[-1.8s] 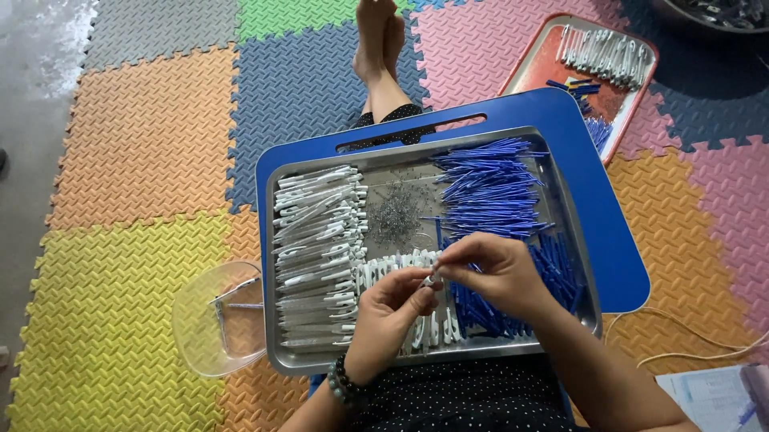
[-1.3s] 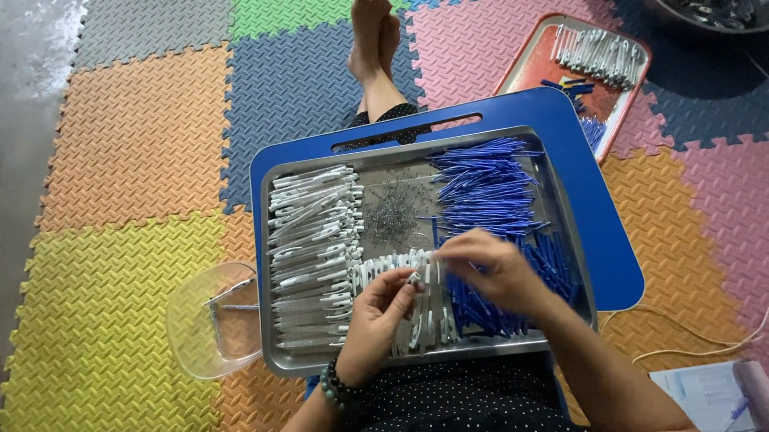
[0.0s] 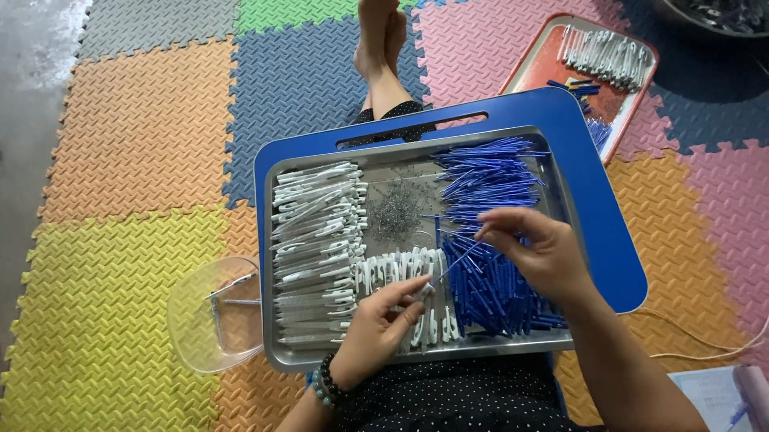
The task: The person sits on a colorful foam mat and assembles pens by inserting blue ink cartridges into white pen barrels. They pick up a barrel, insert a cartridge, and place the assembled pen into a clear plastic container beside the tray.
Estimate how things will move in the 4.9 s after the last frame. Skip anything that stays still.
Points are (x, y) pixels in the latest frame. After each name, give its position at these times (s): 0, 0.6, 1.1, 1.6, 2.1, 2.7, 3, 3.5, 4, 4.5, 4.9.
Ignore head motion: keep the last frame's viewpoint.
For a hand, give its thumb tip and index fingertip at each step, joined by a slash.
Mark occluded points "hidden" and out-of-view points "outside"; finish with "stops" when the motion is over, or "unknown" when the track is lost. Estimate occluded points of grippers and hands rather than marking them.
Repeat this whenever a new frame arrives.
white and clear pen barrel: (423, 292) (407, 280) (421, 286) (417, 284) (419, 284) (420, 271) (422, 278) (422, 280) (420, 282) (419, 284) (317, 311)
dark blue pen plunger: hidden (450, 248) (434, 250) (429, 258) (433, 262) (438, 247) hidden hidden hidden hidden hidden
left hand: (421, 310)/(430, 278) (411, 301)/(408, 263) (423, 308)/(421, 270) (419, 304)/(420, 275) (417, 303)/(424, 276) (406, 305)/(415, 286) (407, 308)/(419, 291) (409, 310)/(421, 295) (407, 311)/(419, 302) (406, 312)/(420, 304) (326, 297)/(334, 283)
right hand: (485, 239)/(482, 222) (455, 257)/(450, 243) (439, 250)/(434, 230) (436, 250)/(430, 243) (440, 253)/(438, 251) (445, 241)/(440, 242) (443, 250)/(438, 251) (442, 253)/(438, 256) (438, 254)/(433, 256) (440, 253)/(433, 255) (433, 226)/(426, 216)

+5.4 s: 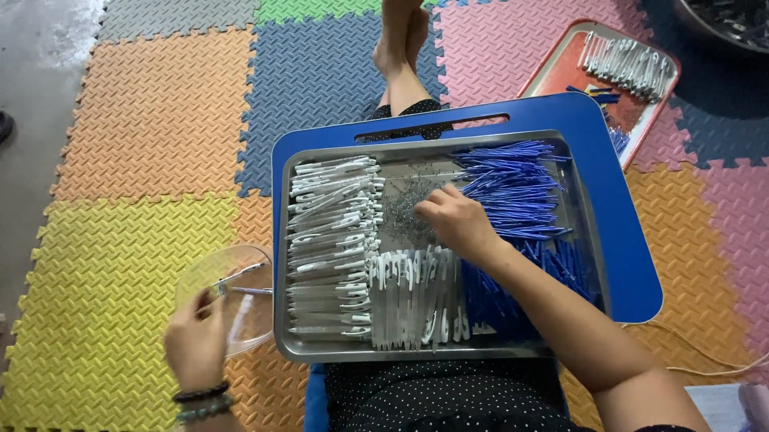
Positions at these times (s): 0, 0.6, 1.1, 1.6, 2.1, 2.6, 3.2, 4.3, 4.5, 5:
white and clear pen barrel: (240, 319) (250, 305) stops
white and clear pen barrel: hidden hidden (426, 270) (435, 276) (428, 278) (427, 274) (433, 286) stops
thin blue ink cartridge: hidden hidden hidden hidden hidden (515, 233) (458, 265) hidden hidden hidden
dark blue pen plunger: hidden hidden hidden hidden hidden hidden hidden (456, 241) (453, 247) (446, 257)
small metal spring: hidden (425, 212) (432, 247) (435, 262) hidden hidden hidden hidden hidden hidden
left hand: (227, 306)/(213, 295) (428, 278)/(412, 254) (426, 285)/(427, 266) (434, 291)/(437, 275) (426, 294)/(431, 276) (423, 292)/(430, 267) (431, 298)/(438, 277) (431, 302)/(435, 266) (433, 302)/(436, 266) (431, 300)/(440, 278)
right hand: (424, 213)/(418, 211) (426, 212)/(425, 206) (437, 246)/(435, 238) (438, 265)/(437, 256) (497, 241)/(492, 232) (523, 240)/(522, 229) (495, 243)/(481, 239) (461, 246)/(455, 227) (458, 245)/(455, 229) (452, 251)/(445, 240)

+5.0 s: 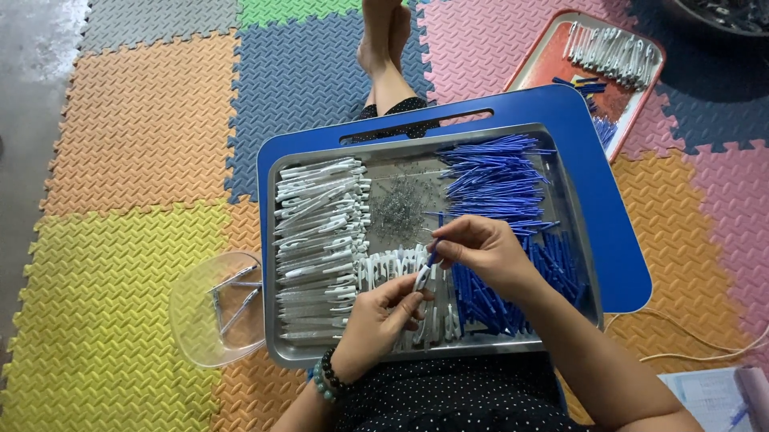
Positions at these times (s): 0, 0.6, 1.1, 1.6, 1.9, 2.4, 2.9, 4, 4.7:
white and clear pen barrel: (421, 280) (422, 273) (422, 272) (421, 274) (420, 273) (312, 296) (216, 317) stops
left hand: (419, 299)/(428, 277) (417, 300)/(425, 275) (414, 300)/(421, 285) (413, 301)/(422, 286) (417, 304)/(422, 290) (268, 284)/(260, 267) (289, 286)/(283, 274) (371, 268)/(376, 248) (370, 269)/(370, 246)
right hand: (438, 249)/(431, 238) (440, 248)/(430, 239) (437, 245)/(427, 243) (433, 246)/(424, 247) (431, 244)/(428, 248) (441, 213)/(437, 205) (420, 221)/(428, 216) (415, 232)/(417, 229) (406, 234)/(405, 230)

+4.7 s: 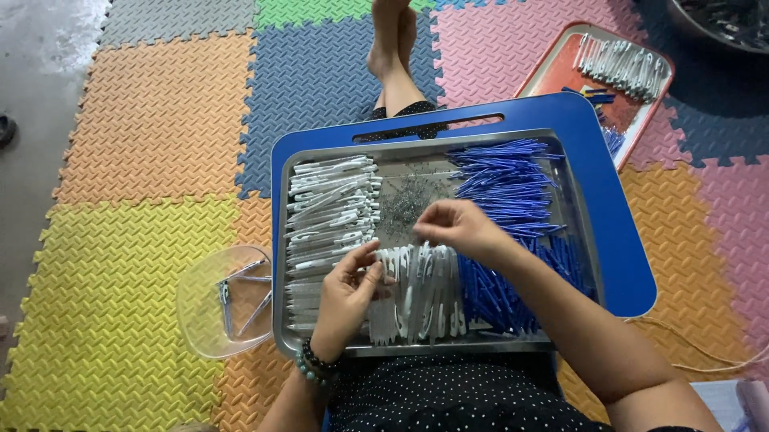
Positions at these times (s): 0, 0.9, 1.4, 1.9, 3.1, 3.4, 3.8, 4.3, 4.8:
white and clear pen barrel: (382, 264) (391, 268) (419, 276) (427, 278) (425, 274) (408, 268) (405, 268) (414, 276) (405, 269)
thin blue ink cartridge: hidden hidden hidden hidden hidden hidden (488, 218) (474, 213) (475, 209)
small metal spring: (416, 230) (430, 217) (415, 257) (429, 262) hidden hidden hidden hidden hidden
left hand: (378, 265)/(379, 243) (395, 279)/(393, 249) (421, 295)/(425, 271) (425, 295)/(430, 274) (419, 290)/(427, 261) (409, 287)/(411, 249) (407, 285)/(407, 253) (417, 293)/(418, 262) (405, 286)/(407, 256)
right hand: (415, 232)/(414, 229) (442, 227)/(431, 215) (424, 266)/(422, 252) (436, 268)/(437, 258) (463, 255)/(455, 237) (491, 231)/(494, 220) (491, 223)/(490, 215) (471, 218)/(462, 205) (476, 215)/(471, 205)

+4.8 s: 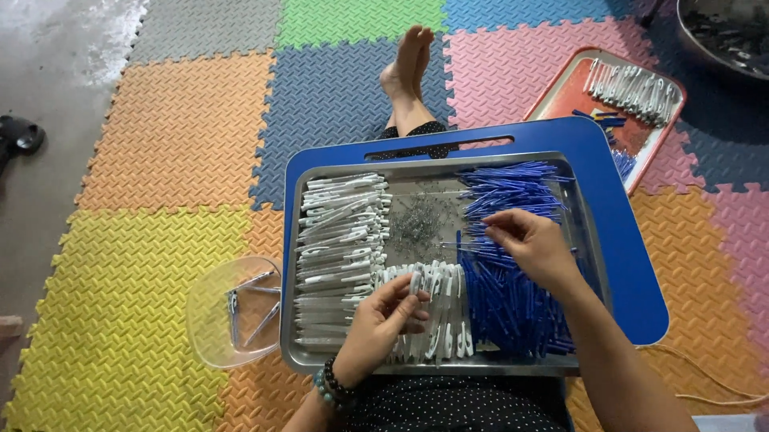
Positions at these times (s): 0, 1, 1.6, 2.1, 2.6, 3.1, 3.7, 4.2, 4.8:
white and clear pen barrel: (415, 287) (400, 281) (401, 280) (406, 281) (413, 285) (413, 286) (413, 285) (417, 286) (424, 289)
thin blue ink cartridge: (485, 229) (477, 234) (477, 248) (488, 233) (482, 219) (478, 221) (483, 220) (482, 219) (456, 219)
right hand: (486, 235)/(482, 225) (476, 238)/(472, 229) (484, 257)/(471, 240) (485, 248)/(481, 237) (477, 245)/(491, 187) (475, 249)/(486, 190) (477, 250)/(490, 189) (475, 247)/(489, 185) (454, 237)/(468, 179)

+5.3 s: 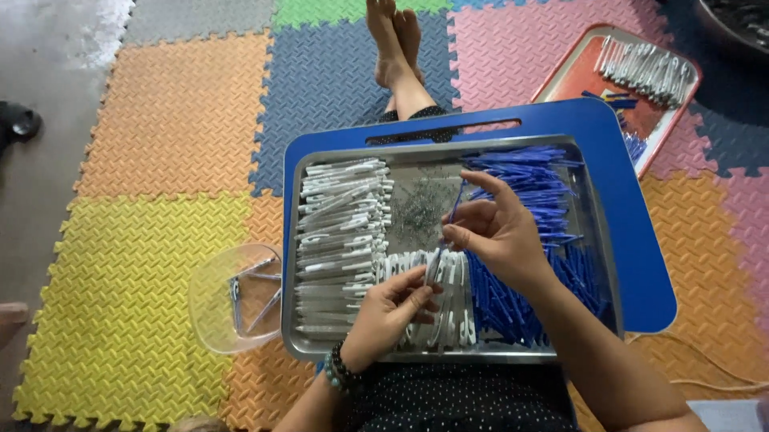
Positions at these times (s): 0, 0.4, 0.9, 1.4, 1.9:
white and clear pen barrel: (431, 269) (431, 263) (410, 253) (386, 248) (411, 262)
dark blue pen plunger: hidden hidden (462, 225) (459, 210) (451, 225)
left hand: (429, 293)/(436, 266) (430, 282)/(434, 258) (410, 271)/(413, 247) (390, 261)/(361, 213) (417, 281)/(407, 239)
right hand: (448, 232)/(462, 175) (441, 235)/(448, 182) (460, 231)/(470, 227) (460, 219)/(461, 200) (453, 229)/(449, 201)

